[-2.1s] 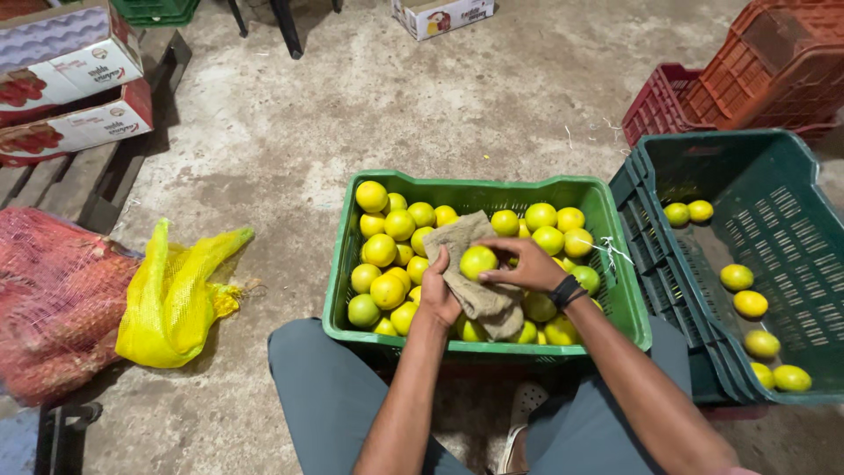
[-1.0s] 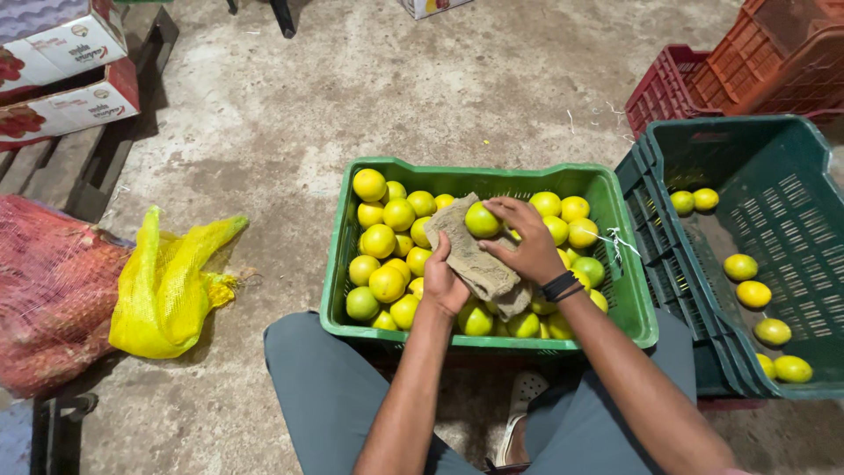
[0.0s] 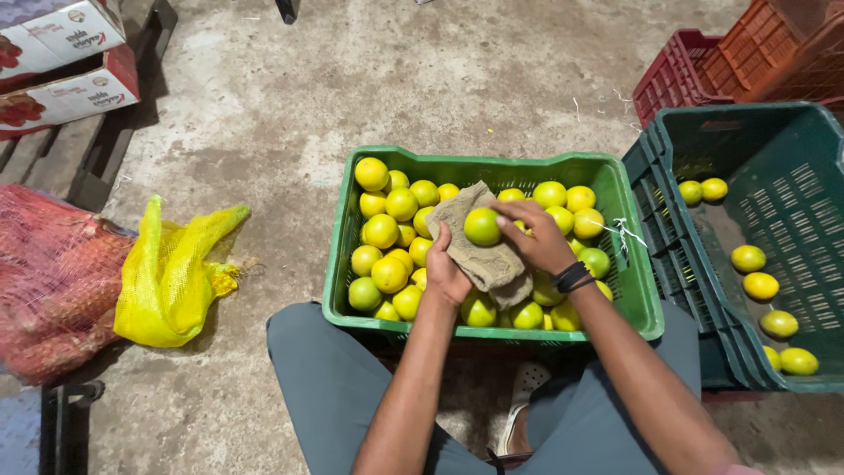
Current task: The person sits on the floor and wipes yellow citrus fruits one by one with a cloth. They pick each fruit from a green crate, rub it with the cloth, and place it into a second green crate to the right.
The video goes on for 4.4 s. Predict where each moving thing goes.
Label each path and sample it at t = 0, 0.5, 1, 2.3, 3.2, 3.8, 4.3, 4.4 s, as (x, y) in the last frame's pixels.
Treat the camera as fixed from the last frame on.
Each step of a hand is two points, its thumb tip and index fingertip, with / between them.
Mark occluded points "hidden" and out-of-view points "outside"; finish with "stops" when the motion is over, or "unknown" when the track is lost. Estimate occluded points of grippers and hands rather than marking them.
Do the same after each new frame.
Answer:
yellow-green citrus fruit: (483, 226) (482, 227) (482, 224) (488, 217) (492, 231) (492, 216) (496, 205) (492, 217)
right hand: (497, 227)/(490, 204) (495, 226)/(492, 202) (497, 228)/(494, 201) (494, 237)/(496, 198) (492, 253)/(495, 209) (492, 242)/(496, 196) (491, 232)/(499, 187) (492, 240)/(496, 196)

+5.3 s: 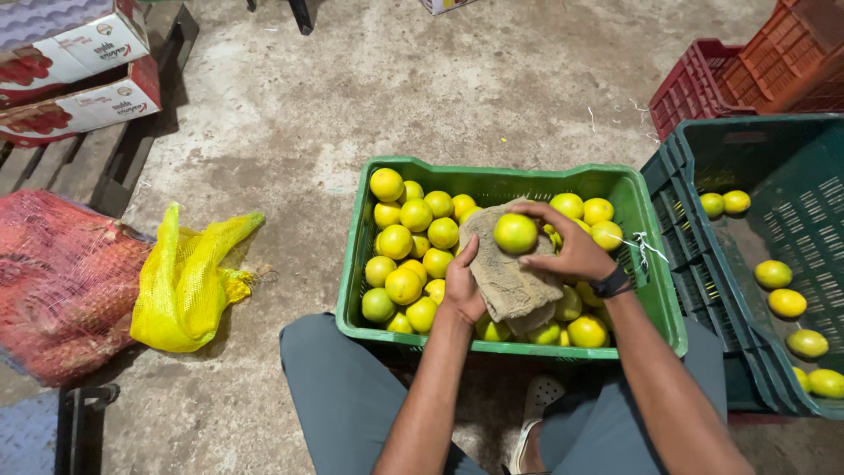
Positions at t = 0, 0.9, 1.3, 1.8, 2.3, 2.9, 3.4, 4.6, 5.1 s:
yellow-green citrus fruit: (516, 234) (509, 238) (512, 228) (514, 234) (510, 250) (510, 250) (509, 248) (512, 239) (511, 235)
right hand: (521, 260)/(517, 211) (519, 249)/(513, 213) (518, 255)/(516, 208) (517, 260)/(515, 205) (512, 273)/(507, 226) (511, 276)/(502, 229) (511, 264)/(505, 225) (512, 262)/(513, 218) (512, 253)/(515, 208)

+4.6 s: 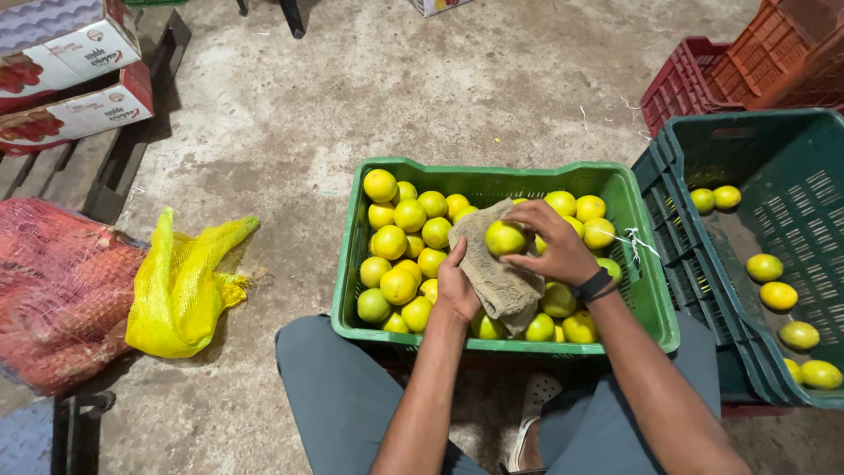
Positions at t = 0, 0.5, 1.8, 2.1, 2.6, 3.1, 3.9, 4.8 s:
beige wiping cloth: (497, 269) (498, 269) (480, 250) (484, 251) (493, 268) (492, 259) (491, 266) (489, 266)
yellow-green citrus fruit: (505, 237) (504, 233) (719, 209) hidden hidden hidden hidden hidden
yellow citrus fruit: (571, 228) (571, 228) (567, 231) (553, 208) (497, 242) (503, 225) (492, 234) (493, 232)
left hand: (462, 237)/(491, 227) (459, 238)/(489, 226) (434, 241)/(456, 222) (436, 237)/(464, 221) (466, 235)/(486, 224) stops
right hand: (506, 260)/(505, 217) (505, 251)/(507, 207) (558, 245)/(561, 219) (552, 217)/(558, 190) (507, 246)/(501, 221) (506, 249)/(508, 206) (505, 235)/(505, 205) (496, 257)/(501, 203)

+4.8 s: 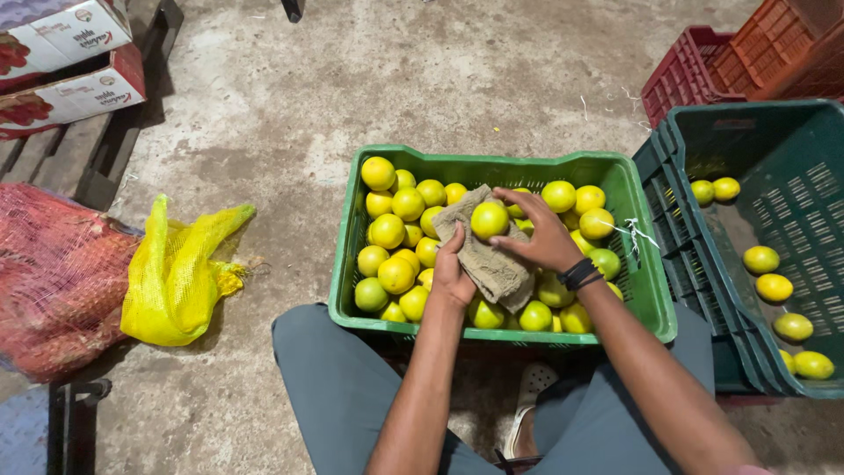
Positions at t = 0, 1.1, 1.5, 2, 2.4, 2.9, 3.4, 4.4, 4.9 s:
beige wiping cloth: (485, 255) (494, 261) (497, 268) (491, 264) (489, 265) (491, 266) (496, 267) (495, 261) (496, 259)
yellow citrus fruit: (489, 220) (493, 227) (493, 243) (487, 235) (489, 236) (493, 234) (494, 241) (499, 221) (504, 220)
right hand: (492, 245)/(498, 191) (501, 237)/(506, 202) (497, 239)/(495, 224) (496, 239)/(499, 226) (496, 252)/(491, 218) (489, 258)/(479, 209) (497, 245)/(487, 215) (501, 244)/(501, 201) (501, 242)/(507, 200)

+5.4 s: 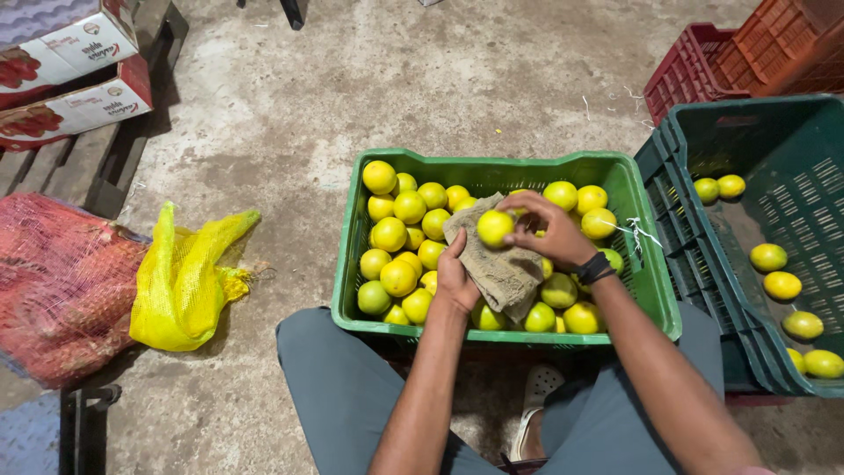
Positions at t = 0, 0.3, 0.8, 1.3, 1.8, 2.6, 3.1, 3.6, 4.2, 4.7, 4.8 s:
yellow citrus fruit: (496, 228) (495, 226) (503, 215) (505, 211) (507, 217) (511, 215) (521, 206) (515, 210) (508, 223) (502, 225) (506, 219)
right hand: (503, 240)/(502, 207) (500, 241)/(497, 204) (494, 244)/(498, 200) (499, 237)/(506, 193) (501, 237)/(506, 197) (497, 246)/(503, 198) (501, 235)/(515, 190) (501, 242)/(508, 194) (500, 240)/(503, 203) (499, 249)/(499, 207) (499, 243)/(507, 202)

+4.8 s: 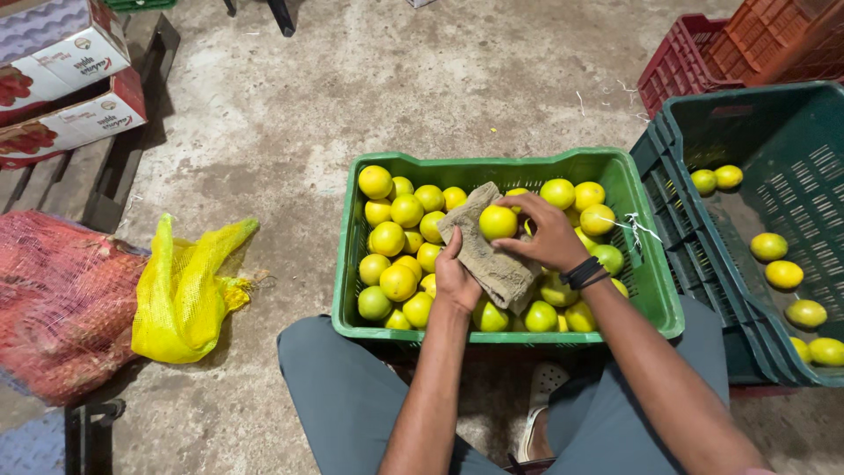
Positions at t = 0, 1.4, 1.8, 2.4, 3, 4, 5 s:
beige wiping cloth: (491, 255) (494, 263) (484, 245) (459, 230) (472, 227) stops
yellow citrus fruit: (497, 223) (494, 234) (648, 171) (711, 213) stops
greenish citrus fruit: hidden hidden hidden (543, 215) (509, 192) (483, 225) (487, 228)
left hand: (454, 227)/(480, 215) (458, 230)/(484, 221) (452, 229)/(471, 219) (427, 234)/(444, 216) (452, 231)/(464, 215) (449, 228)/(473, 215) (451, 228)/(476, 215)
right hand: (494, 244)/(501, 203) (495, 260)/(488, 218) (664, 193)/(690, 165) (531, 225)/(532, 205) (511, 216)/(516, 178) (491, 253)/(492, 210) (492, 249)/(491, 210)

